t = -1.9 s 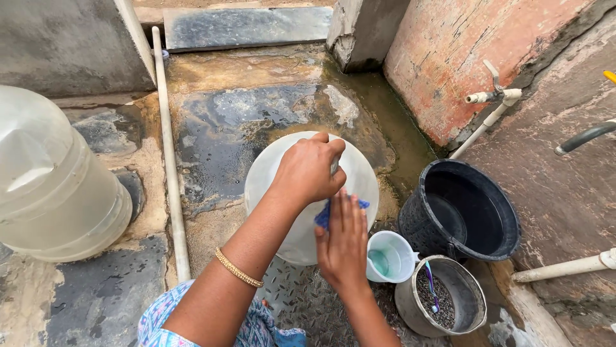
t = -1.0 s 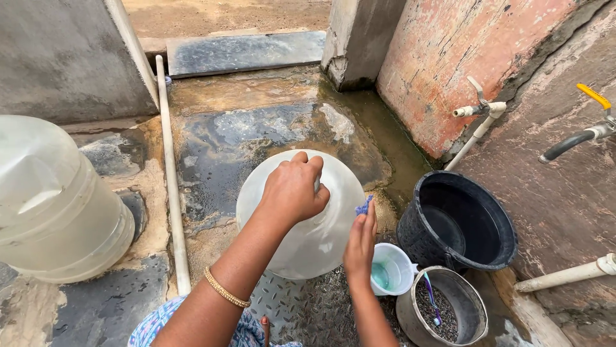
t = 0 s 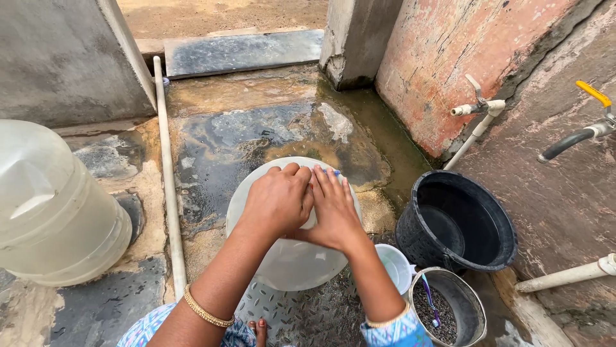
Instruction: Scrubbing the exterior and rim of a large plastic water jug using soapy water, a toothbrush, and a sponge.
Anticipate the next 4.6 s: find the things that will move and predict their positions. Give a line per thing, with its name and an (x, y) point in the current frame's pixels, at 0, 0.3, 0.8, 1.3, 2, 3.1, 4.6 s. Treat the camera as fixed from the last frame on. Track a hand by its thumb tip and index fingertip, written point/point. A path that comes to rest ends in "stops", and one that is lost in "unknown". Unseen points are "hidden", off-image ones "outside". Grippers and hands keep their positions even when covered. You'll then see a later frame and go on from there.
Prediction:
large translucent water jug with white tap: (295, 227) (277, 223) (278, 226) (267, 232) (255, 228) (261, 228) (263, 234)
blue scrubbing sponge: (331, 175) (313, 197) (325, 175) (339, 202) (333, 230) (321, 230) (333, 240)
left hand: (307, 191)/(303, 180) (276, 174)/(271, 173) (258, 179)/(257, 179) (246, 183)/(246, 185) (227, 178)/(229, 178) (238, 201)/(227, 201) (227, 213)/(218, 208)
right hand: (286, 239)/(314, 170) (267, 241)/(314, 183) (335, 166)/(318, 172) (353, 200)/(346, 196) (340, 240)/(341, 225) (338, 247)/(333, 223) (335, 249)/(341, 240)

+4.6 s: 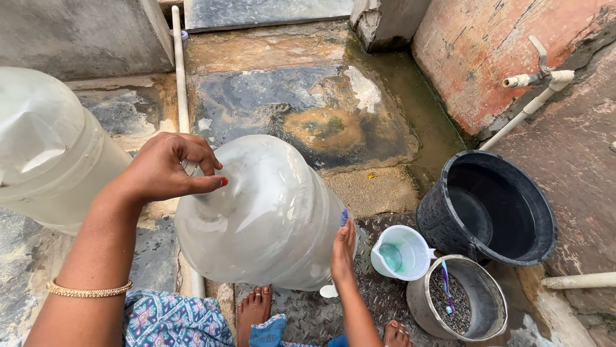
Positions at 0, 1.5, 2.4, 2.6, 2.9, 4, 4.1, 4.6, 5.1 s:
large translucent water jug with white tap: (262, 214) (271, 220) (265, 223) (271, 217) (277, 242) (287, 218) (284, 214) (271, 206) (266, 211)
blue scrubbing sponge: (344, 219) (282, 262) (284, 146) (275, 195) (309, 161) (275, 275) (303, 258) (319, 239) (339, 235)
left hand: (222, 189)/(213, 183) (248, 173)/(232, 174) (257, 171)/(239, 179) (255, 164)/(240, 175) (278, 201)/(268, 196) (267, 172)/(254, 172) (262, 168)/(250, 167) (238, 165)/(226, 162) (226, 169)/(216, 168)
right hand: (345, 230)/(352, 218) (256, 305)/(282, 261) (293, 132)/(283, 135) (255, 230)/(262, 196) (294, 175)/(299, 151) (256, 302)/(263, 277) (267, 294)/(306, 257) (285, 273)/(324, 233) (328, 248)/(344, 232)

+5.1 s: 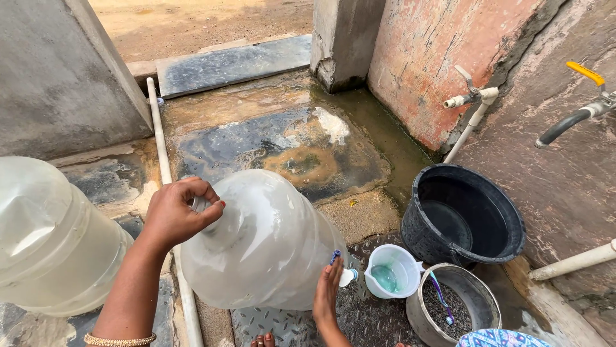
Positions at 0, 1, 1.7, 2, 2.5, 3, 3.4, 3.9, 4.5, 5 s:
blue scrubbing sponge: (334, 258) (342, 276) (324, 275) (330, 264) (329, 278) (337, 260) (343, 282) (356, 263) (332, 242) (313, 247)
left hand: (222, 209)/(213, 209) (216, 217)/(210, 216) (222, 204)/(214, 203) (217, 203)/(208, 203) (205, 211)/(198, 208) (199, 214)/(198, 207) (198, 211)/(194, 205) (198, 204)/(190, 203) (212, 206)/(206, 204) (210, 208)/(202, 205)
right hand: (325, 272)/(339, 255) (343, 240)/(337, 245) (322, 260)/(325, 260) (321, 278)/(337, 262) (332, 279)/(334, 270) (336, 267)/(340, 252) (344, 276)/(346, 270) (358, 270)/(358, 269) (324, 255)/(340, 243) (311, 266)/(325, 239)

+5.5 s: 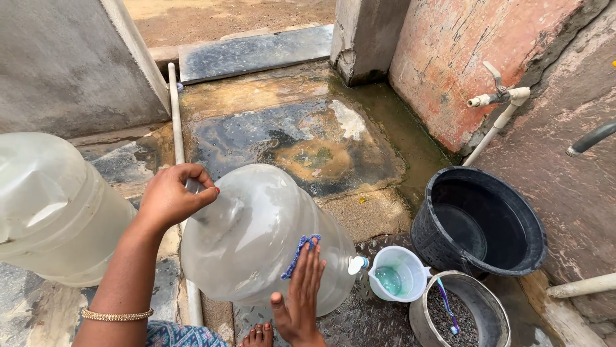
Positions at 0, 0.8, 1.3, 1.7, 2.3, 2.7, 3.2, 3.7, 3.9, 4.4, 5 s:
large translucent water jug with white tap: (266, 239) (271, 236) (275, 234) (271, 237) (273, 238) (276, 232) (283, 230) (279, 226) (278, 231) (273, 234) (272, 236)
blue scrubbing sponge: (301, 254) (298, 252) (293, 253) (285, 186) (284, 237) (278, 262) (296, 261) (328, 256) (317, 250) (324, 266) (357, 281)
left hand: (216, 194)/(208, 191) (231, 191)/(224, 187) (238, 187)/(229, 184) (266, 181)/(252, 178) (259, 180)/(254, 177) (256, 170)/(254, 167) (259, 176)/(255, 171) (245, 176)/(240, 173) (242, 181)/(236, 175) (230, 191)/(225, 187) (221, 196)/(216, 193)
right hand: (278, 293)/(310, 247) (285, 292)/(315, 241) (266, 303)/(301, 242) (275, 206)/(286, 179) (257, 283)/(282, 225) (240, 306)/(276, 261) (255, 301)/(297, 257) (308, 280)/(343, 247) (301, 296)/(326, 242) (302, 289)/(333, 258) (341, 281)/(364, 269)

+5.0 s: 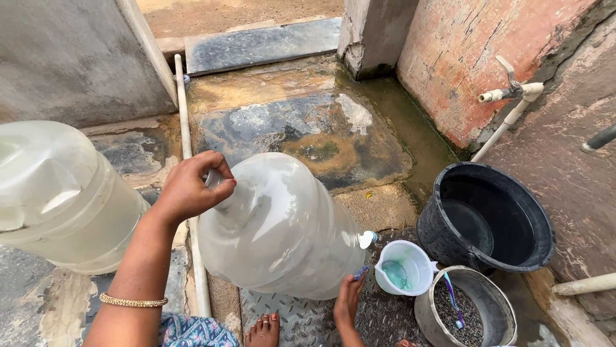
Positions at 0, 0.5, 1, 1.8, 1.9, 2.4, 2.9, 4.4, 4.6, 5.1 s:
blue scrubbing sponge: (360, 274) (361, 253) (359, 248) (328, 240) (357, 250) (356, 242) (350, 229) (363, 269) (359, 289) (390, 254)
left hand: (230, 185)/(226, 182) (224, 177)/(216, 175) (220, 174)/(215, 170) (234, 172)/(227, 168) (233, 173)/(226, 170) (242, 171)/(234, 169) (239, 172)/(231, 169) (231, 171)/(223, 168) stops
right hand: (345, 273)/(368, 262) (365, 258)/(368, 252) (359, 257)/(365, 249) (309, 279)/(338, 233) (351, 260)/(363, 242) (349, 251)/(361, 233) (339, 245)/(356, 226) (361, 264)/(364, 255) (352, 305)/(358, 285) (381, 251)/(395, 252)

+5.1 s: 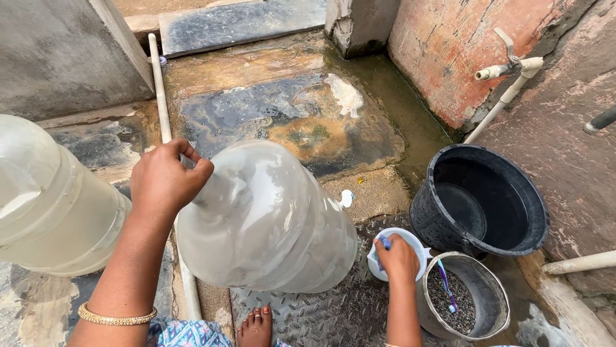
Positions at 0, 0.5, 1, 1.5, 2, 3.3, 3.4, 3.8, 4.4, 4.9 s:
large translucent water jug with white tap: (265, 218) (265, 222) (261, 227) (265, 228) (288, 236) (280, 226) (275, 233) (270, 230) (262, 232) (265, 229)
blue scrubbing sponge: (384, 245) (384, 239) (350, 233) (288, 241) (279, 213) (323, 250) (341, 228) (328, 259) (360, 238) hidden
left hand: (204, 168)/(196, 167) (211, 167)/(202, 166) (212, 170)/(203, 167) (216, 166)/(208, 166) (262, 156)/(255, 153) (227, 160)/(218, 158) (228, 164)/(220, 161) (215, 167)/(207, 164) (213, 174)/(202, 170) (201, 171)/(193, 170)
right hand: (376, 242)/(390, 242) (384, 237)/(388, 241) (349, 243)/(352, 237) (292, 250)/(290, 216) (271, 244)/(285, 200) (306, 276)/(327, 241) (332, 247)/(347, 214) (312, 278)/(340, 250) (353, 242)/(358, 231) (358, 256)/(366, 242)

